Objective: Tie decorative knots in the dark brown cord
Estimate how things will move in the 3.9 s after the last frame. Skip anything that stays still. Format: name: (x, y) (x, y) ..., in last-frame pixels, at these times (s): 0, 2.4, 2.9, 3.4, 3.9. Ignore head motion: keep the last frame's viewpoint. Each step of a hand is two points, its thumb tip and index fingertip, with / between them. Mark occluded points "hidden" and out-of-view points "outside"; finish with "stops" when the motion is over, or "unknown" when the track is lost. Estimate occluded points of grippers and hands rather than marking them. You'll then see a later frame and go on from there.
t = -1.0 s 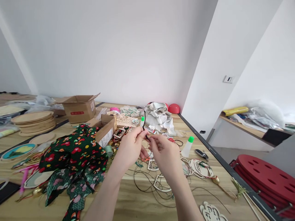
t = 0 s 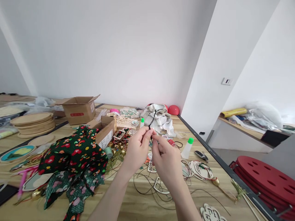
dark brown cord: (150, 128) (159, 142) (150, 144) (147, 138) (156, 137)
left hand: (152, 131)/(157, 134) (133, 154)/(138, 143) (151, 137)/(155, 141) (151, 134)/(151, 144) (152, 135)/(148, 147)
right hand: (156, 143)/(149, 136) (160, 137)/(159, 141) (153, 142)/(150, 144) (147, 147)/(147, 151) (165, 141)/(166, 151)

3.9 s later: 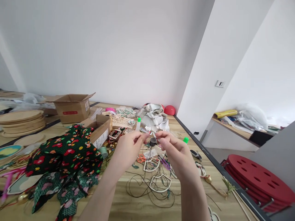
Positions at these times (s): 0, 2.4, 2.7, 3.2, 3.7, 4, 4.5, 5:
dark brown cord: (153, 136) (160, 132) (160, 133) (159, 133) (158, 132) (155, 136) stops
right hand: (162, 140)/(163, 150) (156, 135)/(151, 145) (156, 135)/(152, 145) (155, 136)/(151, 145) (155, 136)/(152, 145) (156, 136)/(158, 152) (156, 137)/(158, 152) (156, 137)/(156, 145)

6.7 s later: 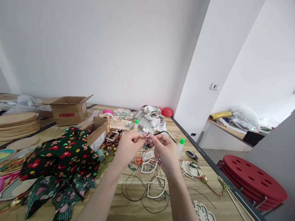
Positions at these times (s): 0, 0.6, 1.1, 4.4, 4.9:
dark brown cord: (147, 138) (146, 139) (147, 139) (140, 139) (149, 137)
left hand: (147, 138)/(148, 142) (146, 139)/(148, 139) (146, 138)/(149, 138) (141, 135)/(139, 140) (139, 133)/(139, 140)
right hand: (151, 135)/(152, 141) (149, 140)/(146, 138) (150, 141)/(147, 141) (181, 172)/(176, 156) (153, 143)/(149, 144)

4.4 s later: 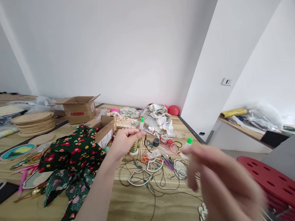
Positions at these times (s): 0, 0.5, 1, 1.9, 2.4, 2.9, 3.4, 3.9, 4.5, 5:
dark brown cord: (146, 138) (154, 135) (157, 138) (149, 127) (148, 131) (149, 134) (150, 134) (148, 133) (150, 130) (152, 136)
left hand: (147, 133)/(145, 138) (144, 131)/(144, 138) (151, 137)/(153, 136) (149, 131)/(152, 133) (148, 130)/(151, 133) (153, 133)/(153, 135) (150, 132)/(153, 134) (151, 131)/(153, 132) (153, 133)/(154, 133) (149, 136)/(148, 142)
right hand: (189, 173)/(184, 157) (159, 142)/(155, 142) (167, 138)/(158, 132) (153, 145)/(151, 132) (156, 137)/(154, 141) (150, 144)/(149, 143) (153, 137)/(153, 138) (152, 138)/(149, 142) (153, 141)/(147, 138) (155, 139)/(150, 140)

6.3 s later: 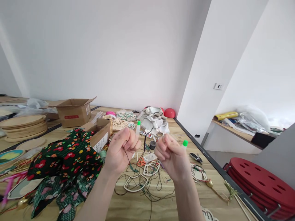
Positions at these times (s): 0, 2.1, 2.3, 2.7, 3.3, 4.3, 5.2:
dark brown cord: (145, 142) (156, 137) (150, 140) (144, 139) (145, 139) (149, 137) (141, 136)
left hand: (131, 128)/(125, 146) (136, 148)/(140, 144) (153, 143)/(156, 151) (146, 135)/(151, 138) (148, 137)/(151, 140) (148, 137)/(151, 144) (144, 132)/(145, 135)
right hand: (164, 136)/(168, 147) (154, 138)/(151, 151) (148, 145)/(155, 163) (143, 151)/(141, 157) (141, 155)/(142, 162) (144, 148)/(145, 153) (154, 164)/(153, 158)

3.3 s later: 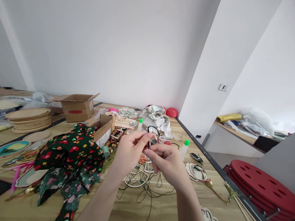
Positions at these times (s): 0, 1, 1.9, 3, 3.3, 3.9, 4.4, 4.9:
dark brown cord: (149, 136) (153, 134) (145, 133) (149, 137) (146, 136) (140, 140) (136, 127) (149, 132)
left hand: (153, 134)/(155, 138) (153, 135)/(155, 141) (148, 129)/(148, 132) (150, 132)/(150, 139) (147, 129)/(147, 135) (142, 126)/(143, 130) (138, 125)/(140, 128) (152, 134)/(152, 137)
right hand: (145, 151)/(145, 159) (148, 145)/(149, 150) (156, 161)/(155, 155) (158, 139)/(159, 136) (144, 150)/(147, 151) (142, 157)/(143, 162) (200, 140)/(200, 142) (159, 143)/(156, 142)

